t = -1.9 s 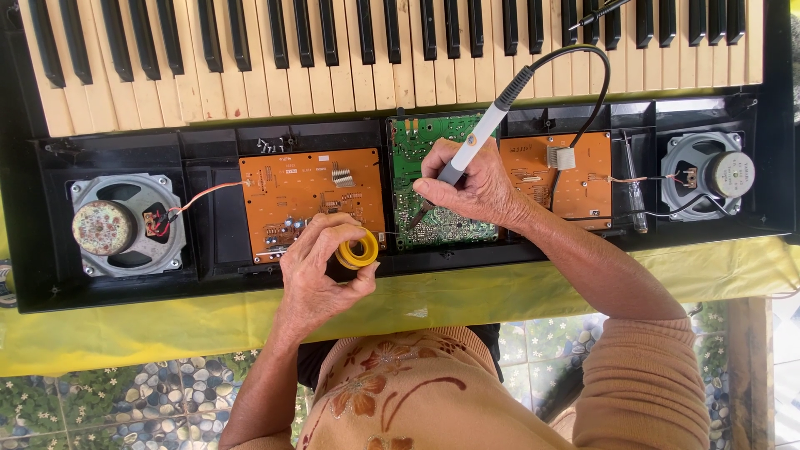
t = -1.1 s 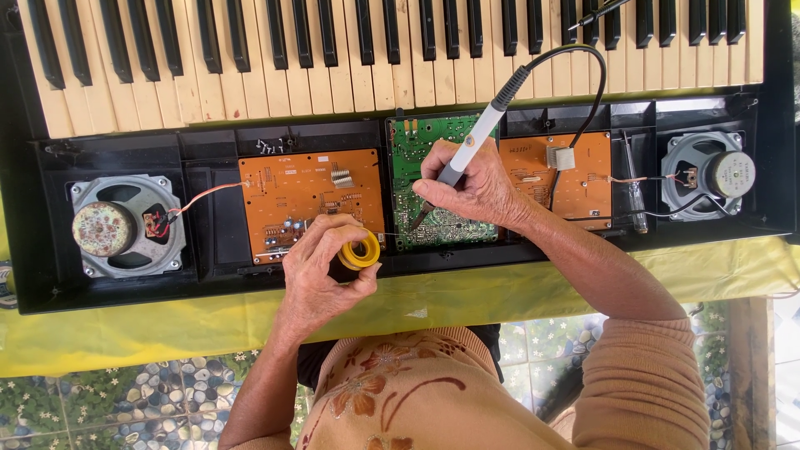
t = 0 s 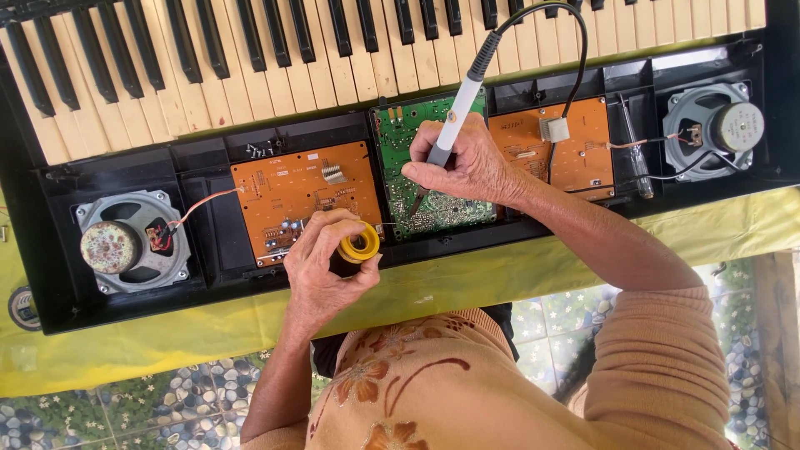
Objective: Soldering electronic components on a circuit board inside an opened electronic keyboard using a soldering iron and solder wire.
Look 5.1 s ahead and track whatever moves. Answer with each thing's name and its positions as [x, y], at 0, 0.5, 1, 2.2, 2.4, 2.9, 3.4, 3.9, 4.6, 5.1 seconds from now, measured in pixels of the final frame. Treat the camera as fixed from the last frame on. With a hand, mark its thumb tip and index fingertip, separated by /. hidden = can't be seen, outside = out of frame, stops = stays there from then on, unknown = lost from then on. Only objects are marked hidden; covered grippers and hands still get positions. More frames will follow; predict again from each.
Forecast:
white and grey soldering iron: [450, 132] [511, 198] [517, 256] [512, 239] stops
right hand: [399, 159]/[413, 162] [444, 223]/[444, 200] [453, 254]/[462, 231] [451, 233]/[458, 216] [448, 231]/[457, 213] [449, 229]/[458, 212] [448, 230]/[458, 212] [453, 231]/[461, 215] stops

